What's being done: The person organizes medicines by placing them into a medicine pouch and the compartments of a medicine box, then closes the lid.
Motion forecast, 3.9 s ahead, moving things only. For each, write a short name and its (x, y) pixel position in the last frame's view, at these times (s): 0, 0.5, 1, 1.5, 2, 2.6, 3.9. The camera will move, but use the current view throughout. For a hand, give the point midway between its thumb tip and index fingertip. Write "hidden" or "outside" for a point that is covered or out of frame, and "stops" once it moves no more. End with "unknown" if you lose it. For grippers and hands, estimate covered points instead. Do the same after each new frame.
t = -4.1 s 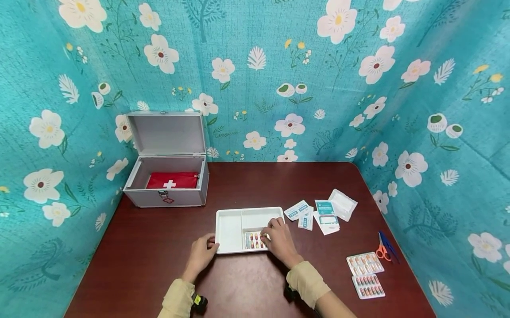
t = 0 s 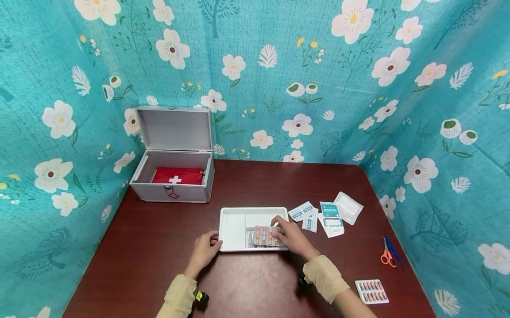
blister pack of dark red capsules: (371, 292) (371, 292) (371, 292) (371, 292) (371, 291) (372, 291) (336, 266)
right hand: (276, 231) (271, 234) (290, 231) (355, 259) (377, 290) (378, 292) (341, 260)

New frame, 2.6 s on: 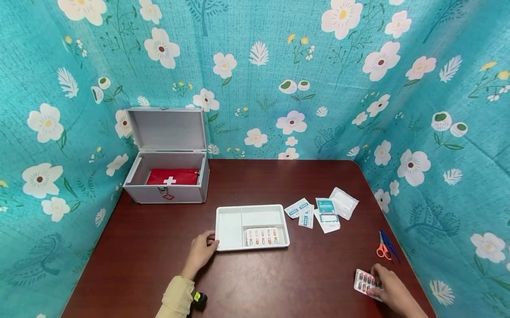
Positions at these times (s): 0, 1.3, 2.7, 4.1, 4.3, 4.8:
blister pack of dark red capsules: (368, 284) (333, 261) (264, 236) stops
right hand: (374, 285) (338, 255) (268, 231) (330, 209) (346, 203) (359, 205)

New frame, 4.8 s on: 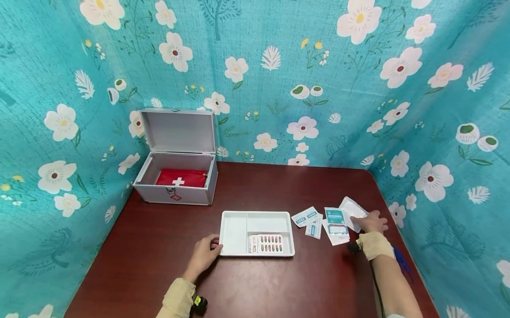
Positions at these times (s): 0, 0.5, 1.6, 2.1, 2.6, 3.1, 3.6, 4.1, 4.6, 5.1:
white gauze packet: (353, 214) (363, 210) (296, 217) (257, 227) (237, 230) (237, 234) stops
right hand: (371, 218) (383, 210) (303, 204) (260, 215) (241, 219) (240, 224) (238, 224) (242, 231) (247, 246) (266, 223)

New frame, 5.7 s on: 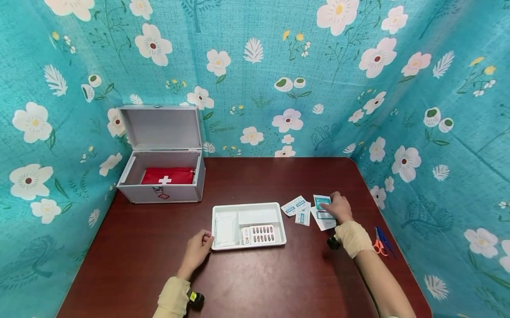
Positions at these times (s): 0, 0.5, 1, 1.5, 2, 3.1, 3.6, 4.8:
teal and white sachet: (324, 208) (322, 206) (327, 204) (316, 204) (274, 209) (225, 229) stops
right hand: (331, 202) (331, 207) (338, 204) (327, 201) (286, 208) (235, 220) (233, 229) (294, 204)

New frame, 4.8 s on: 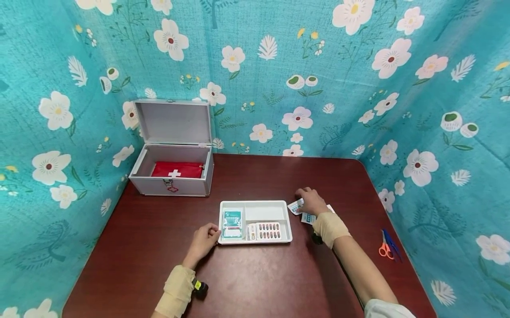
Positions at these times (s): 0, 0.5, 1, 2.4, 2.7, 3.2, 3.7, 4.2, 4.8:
white and blue wipe packets: (299, 206) (300, 206) (304, 203) (255, 211) (241, 215) (232, 220) (233, 225) stops
right hand: (301, 202) (301, 205) (309, 201) (264, 207) (251, 211) (242, 216) (240, 223) (266, 203) (312, 209)

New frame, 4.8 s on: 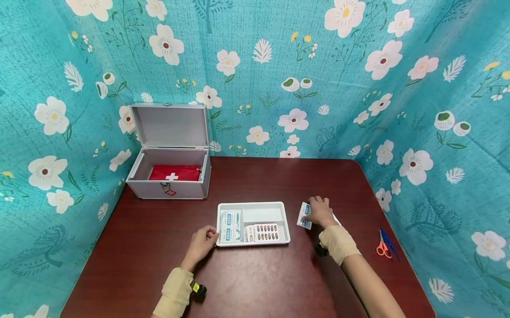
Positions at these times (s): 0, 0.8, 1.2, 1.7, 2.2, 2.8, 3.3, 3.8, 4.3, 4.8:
white and blue wipe packets: (305, 216) (305, 214) (303, 211) (308, 206) (293, 205) (258, 211) (233, 221) (232, 224) stops
right hand: (310, 210) (314, 208) (313, 208) (315, 201) (300, 199) (264, 204) (238, 212) (234, 216) (236, 223) (291, 202)

